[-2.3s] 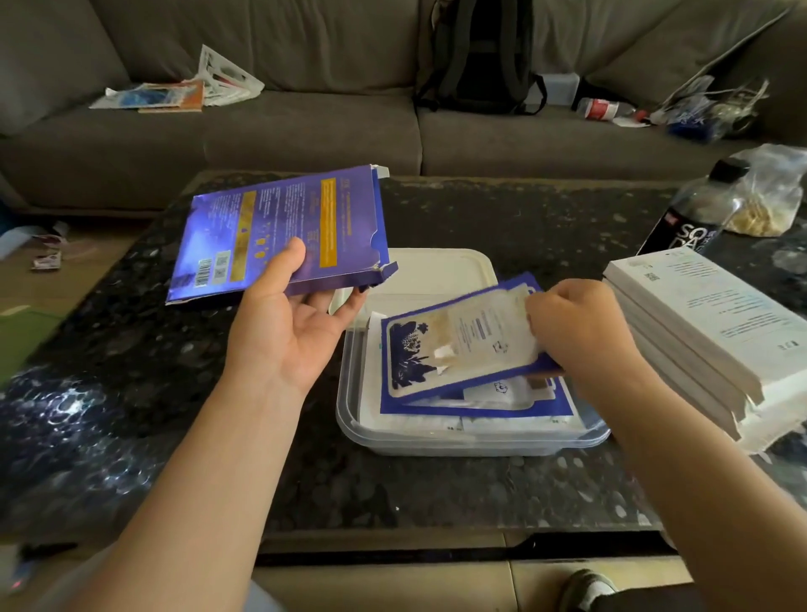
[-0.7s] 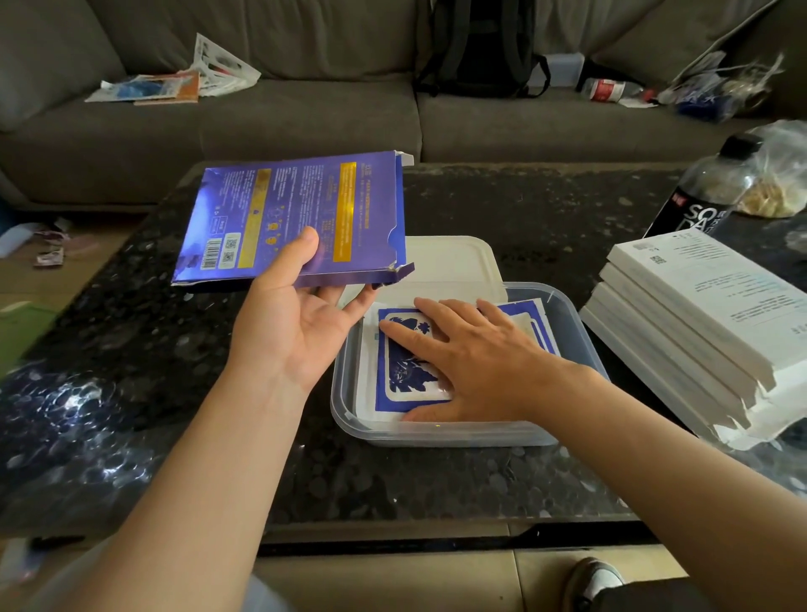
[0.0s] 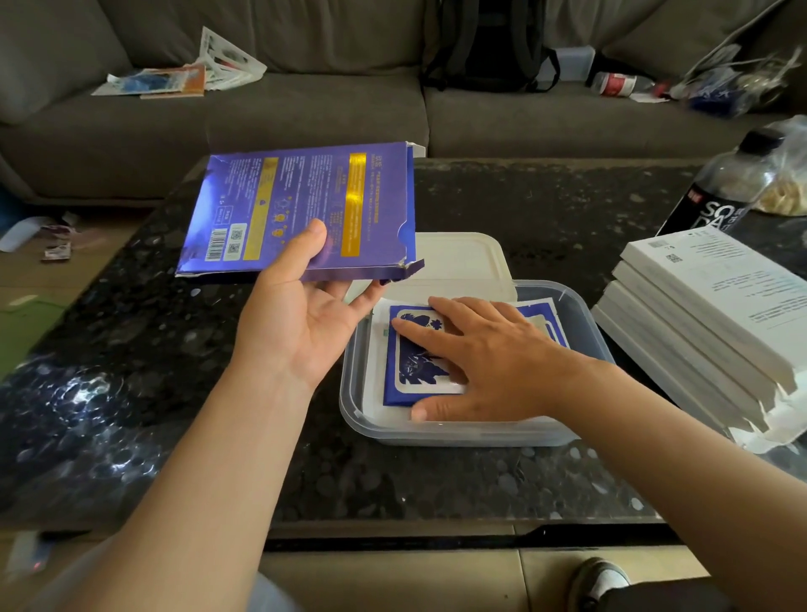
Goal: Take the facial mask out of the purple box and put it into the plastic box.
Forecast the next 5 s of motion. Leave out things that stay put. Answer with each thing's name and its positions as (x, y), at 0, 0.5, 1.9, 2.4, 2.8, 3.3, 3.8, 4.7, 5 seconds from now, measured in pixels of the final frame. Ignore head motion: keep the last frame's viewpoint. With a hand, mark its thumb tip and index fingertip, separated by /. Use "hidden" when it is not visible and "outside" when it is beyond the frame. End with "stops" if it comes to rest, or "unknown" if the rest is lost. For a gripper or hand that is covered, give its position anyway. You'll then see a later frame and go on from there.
purple cardboard mask box: (300, 212) (300, 211) (354, 224) (339, 223) (346, 226) (323, 226) (331, 220) (292, 220) (290, 220)
blue and white facial mask packet: hidden hidden (467, 251) (468, 237) (473, 235) (479, 214) (495, 197) (540, 164) (519, 227)
left hand: (331, 226)/(328, 217) (328, 228)/(325, 218) (380, 250)/(377, 227) (370, 250)/(366, 230) (376, 250)/(370, 231) (352, 240)/(351, 245) (348, 236)/(357, 239) (320, 230)/(321, 242) (320, 230)/(320, 238)
right hand: (413, 403)/(398, 311) (396, 395)/(375, 323) (472, 245)/(466, 259) (471, 250)/(471, 252) (460, 243)/(480, 255) (501, 199)/(525, 213) (516, 151)/(503, 163) (572, 171)/(581, 133) (569, 174)/(585, 188)

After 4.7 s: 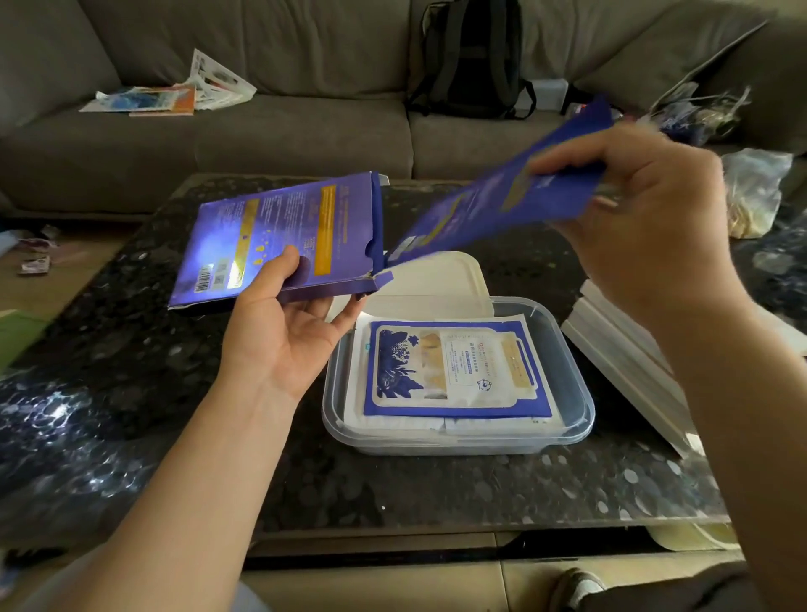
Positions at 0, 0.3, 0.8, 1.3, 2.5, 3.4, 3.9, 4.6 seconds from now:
purple cardboard mask box: (280, 240) (278, 239) (271, 242) (291, 242) (316, 244) (311, 244) (326, 247) (299, 250)
blue and white facial mask packet: (502, 196) (487, 249) (487, 327) (452, 359) (444, 366) stops
blue and white facial mask packet: hidden hidden hidden hidden hidden hidden (430, 261) (437, 241)
left hand: (306, 249)/(307, 260) (307, 249)/(306, 256) (306, 249)/(302, 248) (323, 253)/(325, 248) (342, 261)/(336, 252) (338, 261)/(332, 250) (353, 264)/(348, 251) (331, 259)/(328, 253)
right hand: (534, 201)/(539, 168) (532, 203)/(546, 215) (526, 288)/(528, 284) (496, 346)/(525, 315) (412, 379)/(418, 327) (396, 381)/(390, 324) (436, 262)/(432, 283) (490, 248)/(461, 225)

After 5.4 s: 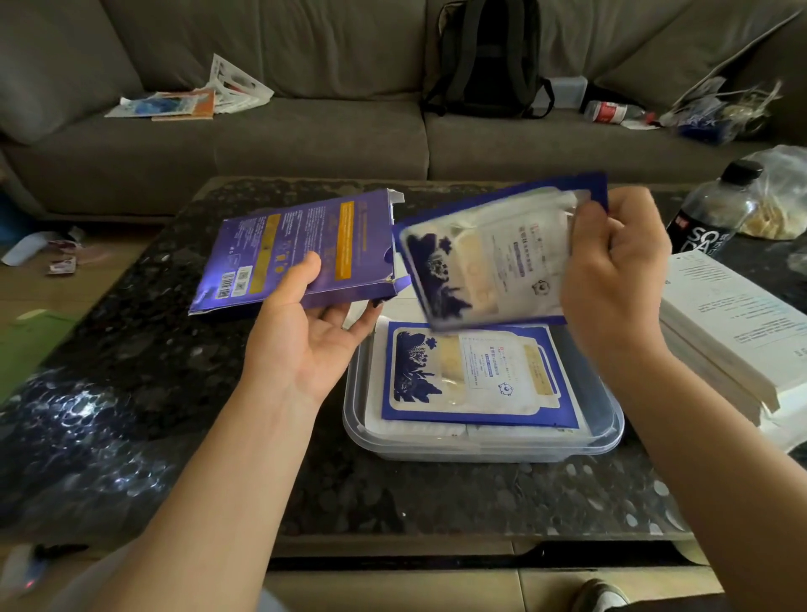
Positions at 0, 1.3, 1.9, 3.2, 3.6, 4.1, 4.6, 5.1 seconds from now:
purple cardboard mask box: (296, 251) (307, 246) (316, 246) (334, 242) (357, 245) (324, 241) (309, 247) (287, 243)
blue and white facial mask packet: (499, 255) (467, 361) (467, 367) (476, 375) stops
blue and white facial mask packet: hidden hidden hidden hidden hidden (470, 248) (465, 245) (495, 266)
left hand: (328, 255)/(327, 253) (342, 258)/(334, 251) (349, 260)/(340, 251) (360, 260)/(356, 247) (378, 270)/(383, 251) (355, 262)/(352, 248) (342, 259)/(338, 251) (319, 250)/(319, 253)
right hand: (588, 201)/(580, 225) (416, 375)/(423, 318) (417, 391)/(423, 325) (456, 274)/(456, 286) (441, 286)/(454, 294) (474, 272)/(476, 261) (519, 265)/(485, 238) (568, 204)/(567, 230)

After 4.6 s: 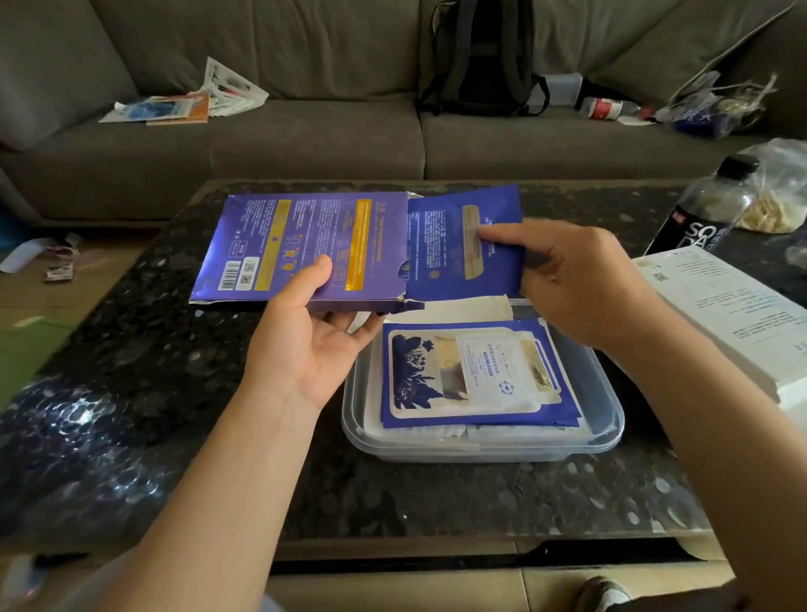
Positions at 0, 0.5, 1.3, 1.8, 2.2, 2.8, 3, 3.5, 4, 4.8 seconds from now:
purple cardboard mask box: (305, 250) (284, 246) (289, 238) (304, 241) (311, 244) (308, 242) (311, 244) (356, 250) (405, 263) (689, 270)
blue and white facial mask packet: (462, 245) (492, 265) (468, 367) (465, 368) (474, 378) stops
left hand: (338, 261)/(334, 253) (315, 252)/(315, 256) (324, 253)/(316, 245) (336, 260)/(327, 246) (343, 263)/(332, 249) (340, 261)/(330, 249) (344, 260)/(335, 248) (362, 257)/(367, 256) (426, 275)/(430, 257) (750, 283)/(754, 290)
right hand: (516, 264)/(482, 237) (565, 202)/(564, 228) (532, 343)/(550, 321) (410, 370)/(408, 324) (410, 370)/(404, 324) (400, 387)/(395, 327) (405, 362)/(401, 323) (477, 252)/(457, 258) (528, 236)/(520, 242) outside

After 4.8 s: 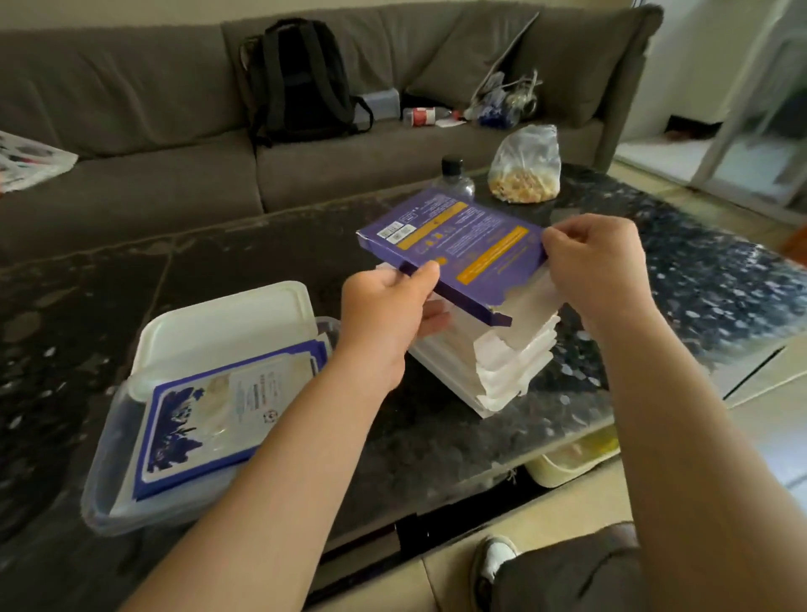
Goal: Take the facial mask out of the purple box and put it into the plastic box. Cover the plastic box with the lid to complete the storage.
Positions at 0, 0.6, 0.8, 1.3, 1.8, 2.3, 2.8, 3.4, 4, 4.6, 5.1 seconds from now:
purple cardboard mask box: (456, 252) (453, 275) (454, 278) (479, 276) stops
white plastic lid: (224, 331) (224, 331) (224, 331) (224, 331) (210, 332) (221, 332) (201, 284) (240, 375) (250, 402) stops
left hand: (433, 266)/(438, 270) (437, 282)/(441, 298) (423, 281)/(428, 303) (177, 281)/(185, 278) (125, 327)/(134, 325) (134, 335)/(131, 340) (67, 316)/(91, 315) (112, 391)/(103, 372) (134, 399)/(127, 363) (230, 407)/(205, 346) (223, 397)/(219, 345)
right hand: (551, 235)/(532, 249) (543, 280)/(538, 279) (544, 260)/(540, 265) (286, 262)/(282, 264) (282, 292)/(291, 297) (282, 307)/(296, 310) (309, 240)/(302, 263) (325, 326)/(320, 318) (340, 333)/(338, 321) (261, 375)/(280, 319) (258, 374)/(281, 318)

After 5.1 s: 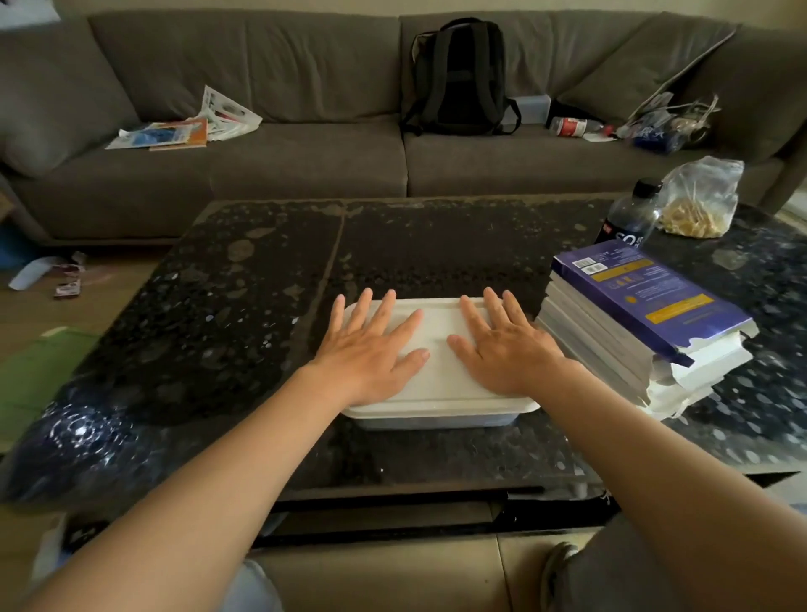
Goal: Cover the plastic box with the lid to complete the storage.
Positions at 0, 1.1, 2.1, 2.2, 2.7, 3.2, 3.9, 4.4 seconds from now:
left hand: (427, 347)/(417, 305) (447, 383)/(428, 328) (448, 392)/(435, 337) (448, 392)/(434, 338) (426, 377)/(413, 328) (432, 367)/(417, 318) (438, 360)/(426, 318) (400, 349)/(381, 310)
right hand: (449, 337)/(465, 296) (455, 354)/(482, 313) (438, 368)/(450, 320) (437, 369)/(449, 320) (464, 359)/(481, 317) (453, 350)/(466, 307) (444, 356)/(451, 313) (469, 341)/(489, 303)

